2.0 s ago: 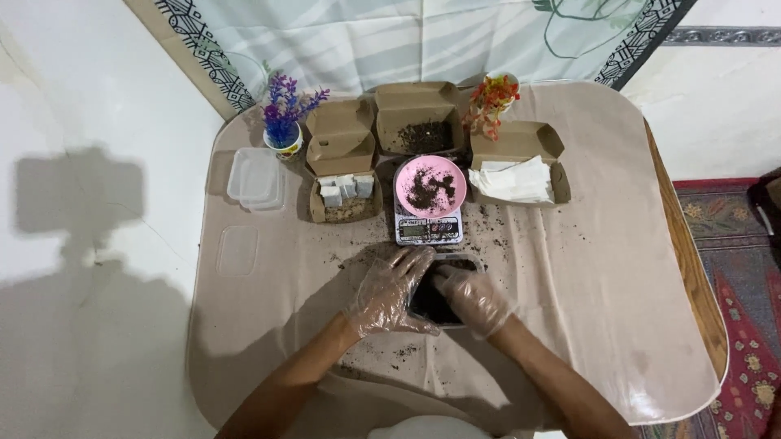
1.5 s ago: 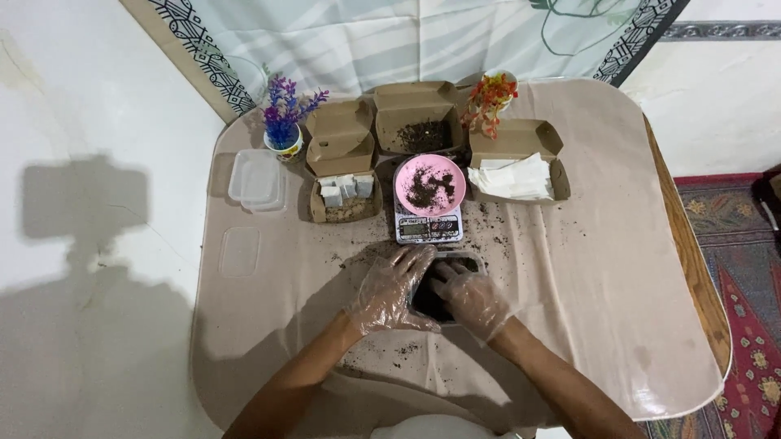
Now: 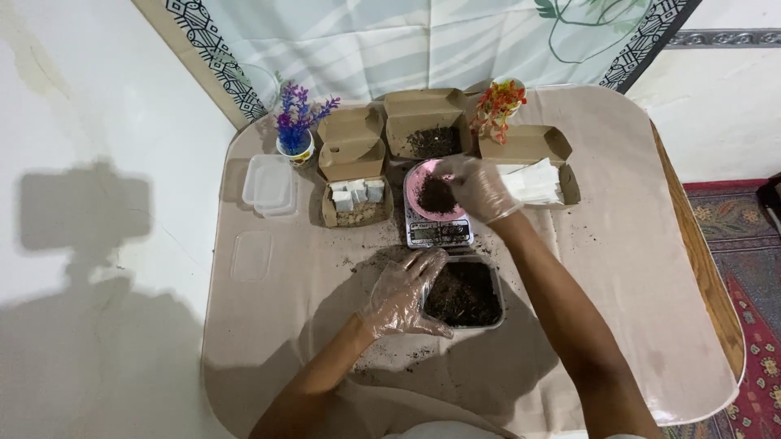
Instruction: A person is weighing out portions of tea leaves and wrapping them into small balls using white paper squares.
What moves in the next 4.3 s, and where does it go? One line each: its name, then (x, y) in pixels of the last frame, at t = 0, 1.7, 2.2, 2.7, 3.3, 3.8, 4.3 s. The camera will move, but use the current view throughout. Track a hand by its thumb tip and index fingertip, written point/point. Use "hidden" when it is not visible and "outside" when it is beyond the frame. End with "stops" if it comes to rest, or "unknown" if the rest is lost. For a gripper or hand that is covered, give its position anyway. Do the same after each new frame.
small white paper pouch: hidden hidden hidden hidden (476, 148) (461, 135) (458, 134)
left hand: (452, 341)/(450, 253) (447, 248)/(442, 216) (432, 230)/(449, 220) (443, 224)/(443, 194) (480, 201)/(486, 133) (492, 169)/(498, 125) (486, 139)/(490, 112)
right hand: (452, 180)/(439, 177) (513, 178)/(526, 168) (505, 178)/(515, 175) (507, 162)/(514, 161) (474, 181)/(476, 175) (472, 153)/(479, 139) (476, 155)/(491, 118)

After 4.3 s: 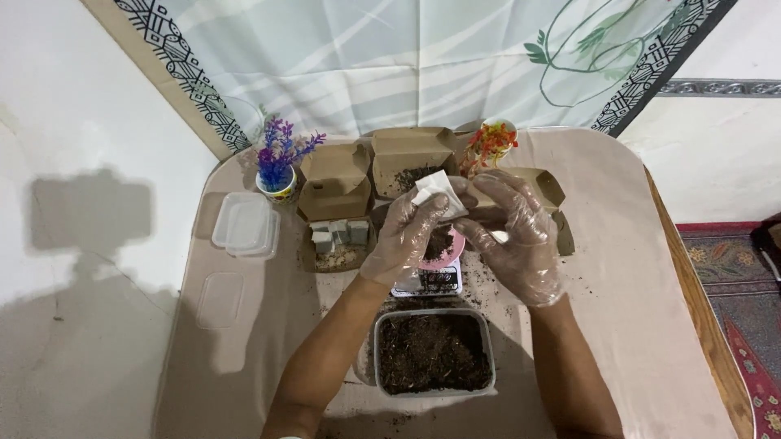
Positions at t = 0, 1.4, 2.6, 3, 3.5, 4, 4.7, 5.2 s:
small white paper pouch: (439, 195) (457, 221) (454, 248) (454, 250) (453, 253) (453, 255) (449, 258) (447, 260)
left hand: (469, 203)/(474, 172) (479, 236)/(464, 193) (477, 260)/(475, 248) (474, 276)/(471, 261) (478, 283)/(471, 261) (484, 292)/(477, 274) (466, 278)/(471, 252) (465, 274)/(473, 243)
right hand: (458, 220)/(475, 181) (458, 228)/(470, 228) (471, 249)/(470, 242) (471, 253)/(472, 246) (466, 257)/(471, 240) (462, 257)/(468, 248) (463, 264)/(466, 255) (459, 263)/(455, 253)

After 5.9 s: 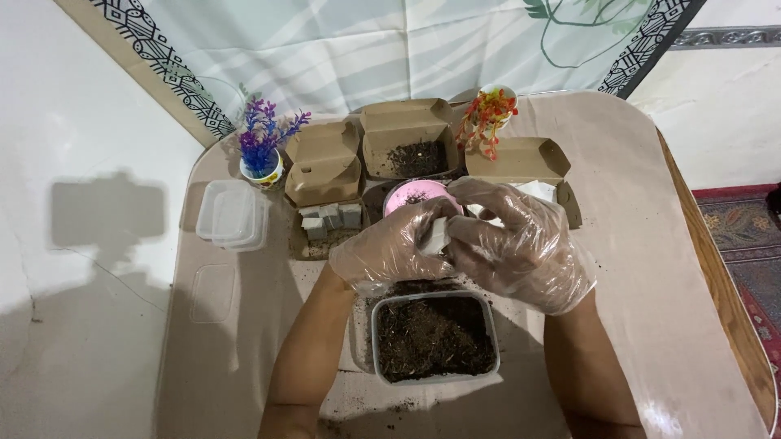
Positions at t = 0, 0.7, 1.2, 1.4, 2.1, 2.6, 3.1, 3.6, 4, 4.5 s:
small white paper pouch: (436, 237) (447, 245) (466, 271) (466, 271) (454, 274) (428, 265) (430, 257) (451, 236) (438, 243) (440, 240)
left hand: (452, 250)/(466, 203) (455, 224)/(464, 208) (463, 243)/(468, 227) (461, 241)/(474, 225) (433, 243)/(453, 237) (443, 232)/(445, 234) (448, 229)/(445, 233) (458, 264)/(464, 205) (455, 265)/(461, 230) (451, 258)/(452, 252)
right hand: (448, 235)/(453, 227) (470, 233)/(477, 226) (465, 236)/(465, 232) (464, 235)/(467, 232) (473, 240)/(455, 225) (457, 251)/(453, 237) (453, 250)/(451, 239) (462, 247)/(460, 233) (457, 243)/(455, 238) (458, 241)/(457, 226)

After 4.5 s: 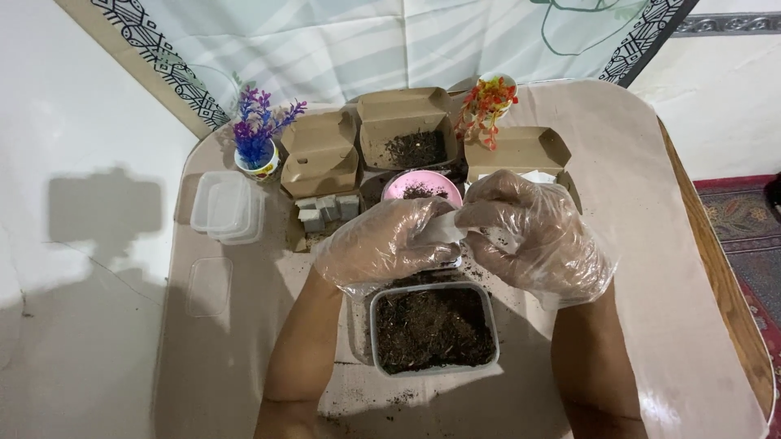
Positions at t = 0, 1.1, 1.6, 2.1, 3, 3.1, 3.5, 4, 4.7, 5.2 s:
small white paper pouch: (441, 229) (436, 230) (430, 235) (439, 185) (432, 214) stops
left hand: (453, 247)/(453, 241) (447, 243)/(465, 210) (439, 243)/(463, 222) (435, 226)/(409, 141) (465, 241)/(460, 163) (456, 237)/(464, 181) (454, 242)/(444, 212) (455, 230)/(431, 222) (433, 224)/(433, 201) (446, 217)/(430, 214)
right hand: (459, 230)/(458, 214) (494, 231)/(434, 174) (430, 253)/(417, 188) (484, 186)/(481, 186) (448, 222)/(452, 218) (443, 230)/(447, 222) (435, 241)/(433, 233) (444, 235)/(442, 223) (444, 224)/(436, 213) (436, 231)/(447, 232)

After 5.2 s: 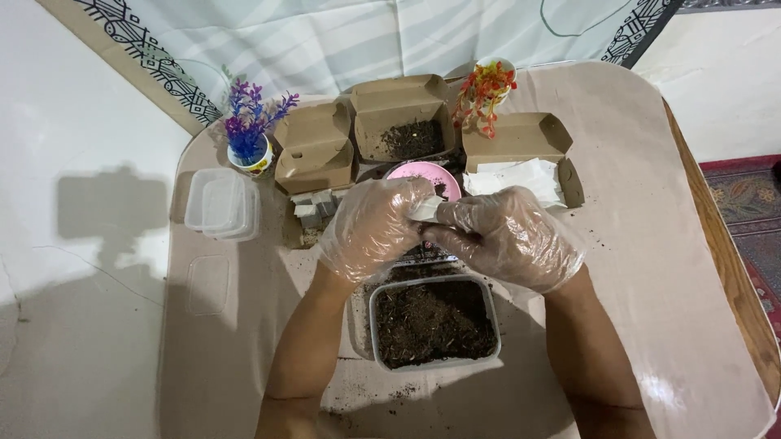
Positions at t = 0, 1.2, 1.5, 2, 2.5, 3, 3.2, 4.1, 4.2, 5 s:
small white paper pouch: (426, 210) (433, 217) (432, 219) (432, 217) (434, 215) (436, 217) (435, 215) (425, 219) (425, 216) (392, 185)
left hand: (441, 211)/(424, 208) (417, 211)/(426, 206) (426, 203)/(433, 196) (419, 202)/(426, 201) (414, 205)/(421, 211) (419, 205)/(426, 210) (422, 209)/(412, 211) (420, 223)/(418, 217) (415, 215)/(415, 213) (403, 187)/(382, 187)
right hand: (430, 226)/(441, 227) (421, 245)/(445, 240) (419, 243)/(461, 252) (420, 245)/(467, 249) (419, 242)/(460, 252) (419, 241)/(466, 250) (418, 238)/(464, 250) (434, 232)/(434, 227) (443, 227)/(437, 224) (448, 189)/(438, 174)

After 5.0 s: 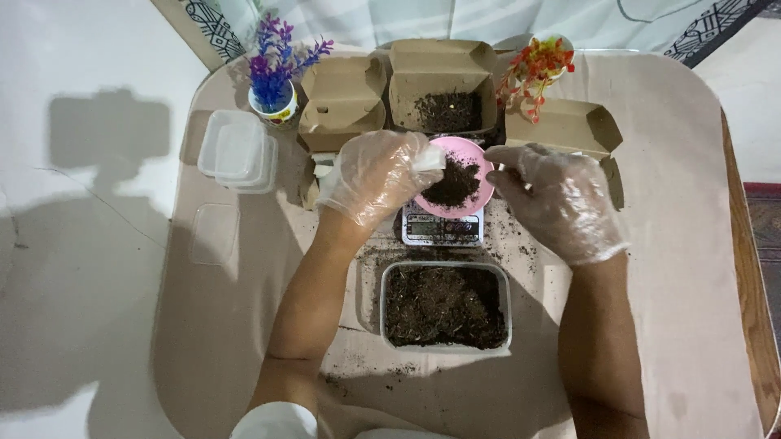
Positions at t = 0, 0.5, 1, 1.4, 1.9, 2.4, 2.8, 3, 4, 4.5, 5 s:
left hand: (443, 163)/(418, 160) (427, 178)/(413, 159) (425, 180)/(413, 164) (426, 172)/(418, 163) (422, 172)/(416, 160) (426, 165)/(416, 164) (427, 179)/(420, 170) (426, 180)/(422, 169) (425, 178)/(428, 170) (429, 164)/(424, 165) (422, 168)/(424, 166)
right hand: (495, 174)/(485, 155) (447, 201)/(435, 174) (454, 168)/(453, 162) (474, 160)/(471, 156) (468, 180)/(475, 168) (458, 182)/(469, 177) (480, 149)/(479, 143) (475, 159)/(478, 158) (463, 183)/(468, 181) (478, 180)/(467, 176) (462, 173)/(465, 167)

